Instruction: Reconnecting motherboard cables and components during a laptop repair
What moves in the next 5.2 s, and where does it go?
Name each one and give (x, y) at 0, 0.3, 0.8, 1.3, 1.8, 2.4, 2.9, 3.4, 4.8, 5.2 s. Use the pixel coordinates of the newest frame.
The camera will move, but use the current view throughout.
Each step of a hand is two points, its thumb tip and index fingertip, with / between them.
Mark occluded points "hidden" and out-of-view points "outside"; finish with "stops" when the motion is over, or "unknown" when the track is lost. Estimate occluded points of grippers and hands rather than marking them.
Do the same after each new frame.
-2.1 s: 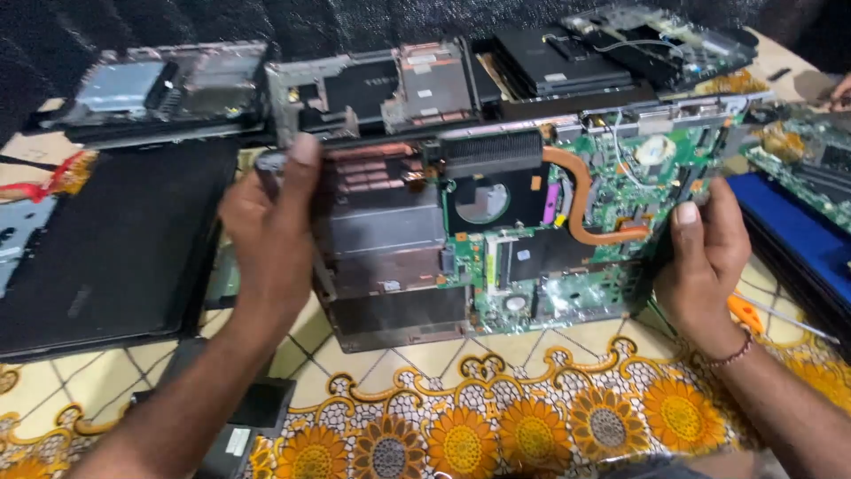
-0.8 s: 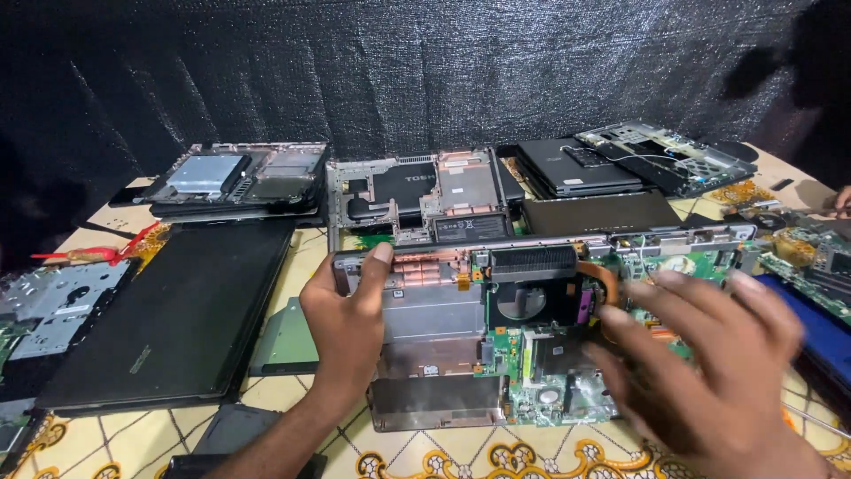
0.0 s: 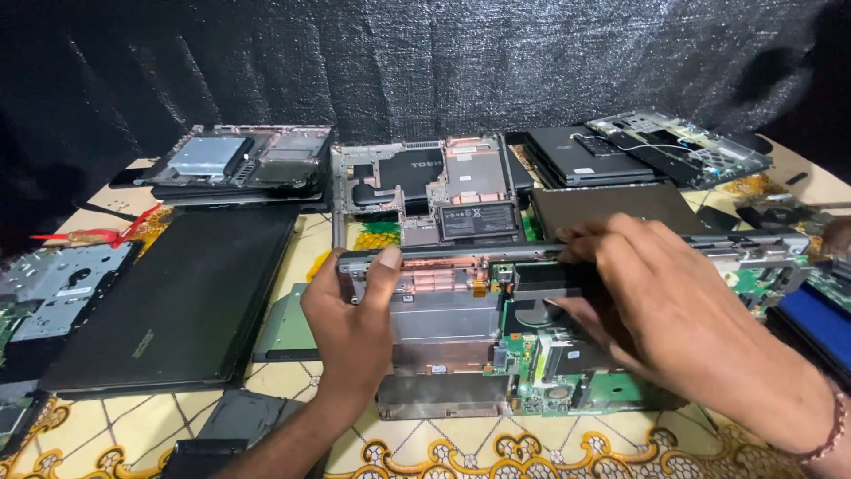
opened laptop with green motherboard: (532, 326) (536, 330) (553, 324) (557, 321) (546, 329) (552, 328) stops
copper heat pipe with heatsink: (628, 283) (629, 286) (637, 289) (646, 292) (637, 294) (637, 295) (638, 296) (639, 295) stops
left hand: (389, 253)/(380, 289) (384, 251)/(381, 281) (374, 254)/(368, 284) (368, 260)/(367, 285) (359, 263)/(331, 257) (369, 259)/(357, 288) (377, 260)/(369, 279) (373, 260)/(372, 277) (373, 260)/(372, 286) (375, 254)/(366, 278)
right hand: (555, 305)/(579, 259) (698, 294)/(691, 204) (721, 279)/(741, 224) (821, 249)/(798, 205) (760, 271)/(775, 238) (737, 301)/(774, 233) (735, 293)/(775, 230) (739, 290)/(783, 223) (722, 271)/(743, 226) (723, 277)/(762, 244)

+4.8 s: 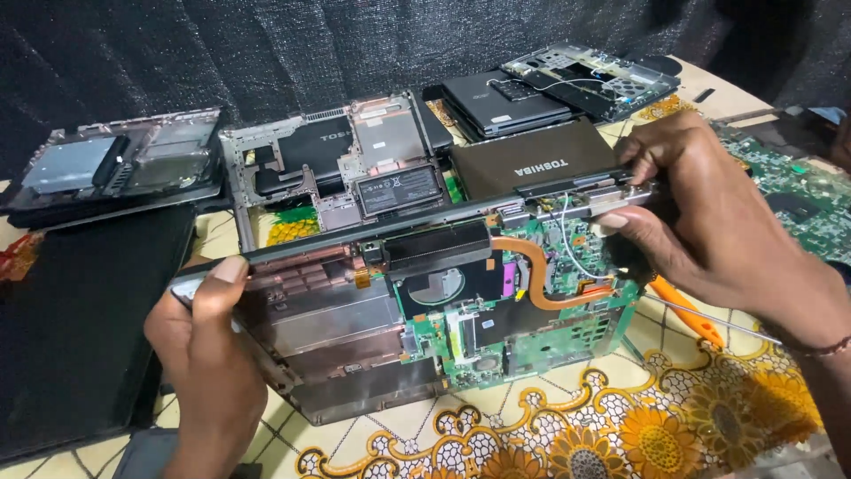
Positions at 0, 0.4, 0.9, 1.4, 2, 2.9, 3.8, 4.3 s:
left hand: (231, 271)/(239, 301) (234, 263)/(235, 291) (237, 259)/(251, 288) (239, 262)/(246, 296) (242, 262)/(251, 285) (241, 252)/(244, 298) (229, 259)/(226, 292) (228, 263)/(230, 293)
right hand: (614, 216)/(632, 162) (617, 221)/(651, 179) (625, 212)/(655, 171) (466, 266)/(465, 204) (474, 273)/(468, 218) unknown

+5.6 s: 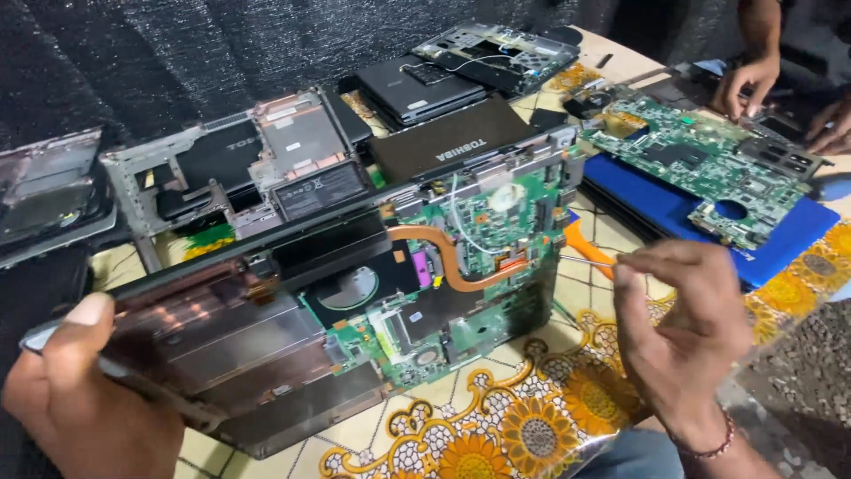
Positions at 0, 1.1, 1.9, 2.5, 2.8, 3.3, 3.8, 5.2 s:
opened laptop with green motherboard: (366, 303) (371, 277) (406, 381) (397, 394) (400, 396) (402, 399) (405, 392) (405, 392)
copper heat pipe with heatsink: (436, 239) (422, 206) (428, 273) (415, 303) (417, 300) (417, 301) (447, 323) (447, 323)
long red-handled screwdriver: (585, 261) (585, 261) (585, 261) (585, 261) (523, 245) (504, 174) (435, 197) (438, 187)
left hand: (91, 313)/(96, 328) (129, 236)/(148, 287) (243, 320)/(246, 348) (249, 347)/(252, 370) (259, 353)/(251, 385) (257, 369)/(236, 393) (451, 295)/(454, 263) (474, 280)/(465, 278)
right hand: (618, 268)/(620, 267) (550, 227)/(554, 265) (537, 279)/(537, 310) (543, 311)/(560, 313) (563, 259)/(582, 266) (531, 183)/(538, 191) (445, 202)/(461, 206) (450, 220)/(445, 204)

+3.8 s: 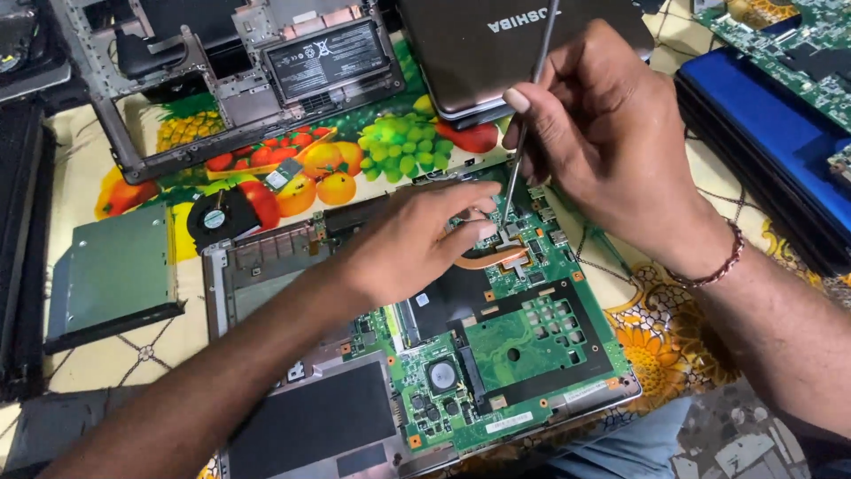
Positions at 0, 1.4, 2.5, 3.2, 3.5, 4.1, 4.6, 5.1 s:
long red-handled screwdriver: (540, 67) (544, 54) (572, 34) (571, 28) (668, 60) (674, 56) (629, 82) (603, 89)
left hand: (486, 229)/(496, 184) (520, 211)/(508, 206) (523, 215)/(513, 208) (504, 227)/(514, 203) (455, 176)/(466, 143) (298, 174)/(305, 161) (526, 266)/(538, 221) (528, 271)/(520, 267)
right hand: (513, 91)/(537, 102) (513, 123)/(508, 94) (520, 103)/(539, 27) (562, 83)/(544, 6) outside (664, 65)/(629, 68) (573, 131)/(631, 92) (554, 142)/(600, 113)

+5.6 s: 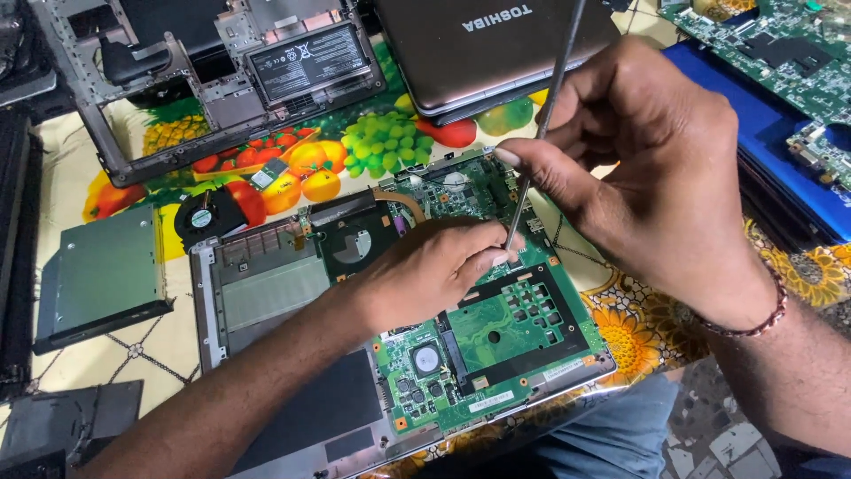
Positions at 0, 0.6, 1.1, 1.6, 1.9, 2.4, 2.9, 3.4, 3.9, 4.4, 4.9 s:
copper heat pipe with heatsink: (414, 209) (414, 209) (414, 209) (414, 209) (414, 209) (414, 209) (414, 209) (414, 209) (389, 213) (325, 147) (325, 152)
long red-handled screwdriver: (561, 67) (607, 62) (572, 59) (593, 55) (597, 54) (724, 112) (578, 173) (567, 183) stops
left hand: (499, 258)/(507, 249) (535, 254)/(508, 242) (529, 248)/(521, 244) (530, 242)/(516, 245) (496, 269)/(503, 253) (499, 265)/(504, 259) (254, 186)/(247, 210) (253, 192)/(234, 208) (309, 203)/(311, 165) (179, 125)/(218, 115) (191, 125)/(192, 177)
right hand: (507, 151)/(559, 136) (527, 156)/(543, 119) (535, 147)/(535, 84) (543, 146)/(559, 37) (565, 128)/(551, 44) (714, 49)/(672, 66) (603, 199)/(588, 186) (481, 267)/(463, 255) (477, 248)/(477, 248) (474, 135)/(453, 145) (458, 102)/(427, 110)

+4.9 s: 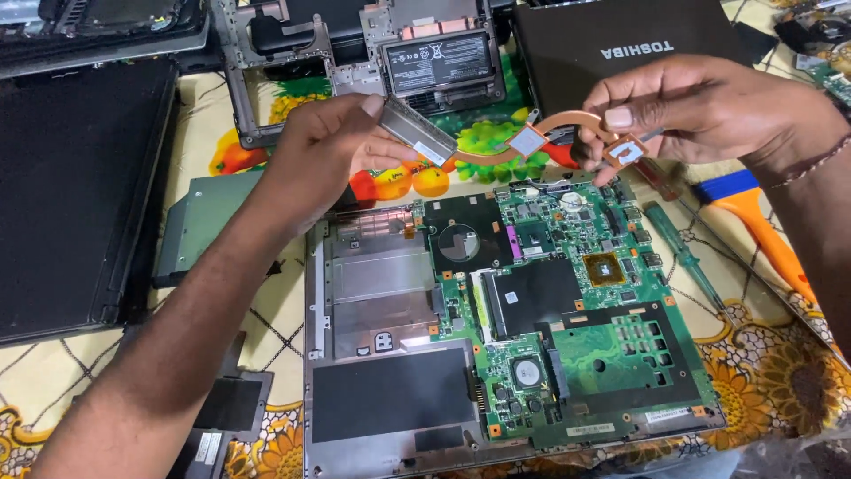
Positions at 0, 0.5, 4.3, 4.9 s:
copper heat pipe with heatsink: (508, 150) (446, 137) (441, 149) (441, 149)
left hand: (383, 103)/(370, 152) (366, 131)/(373, 106) (407, 467)/(400, 409) (463, 340)/(445, 276)
right hand: (619, 124)/(580, 126) (536, 154)/(511, 162) outside/(779, 434) (685, 362)/(685, 331)

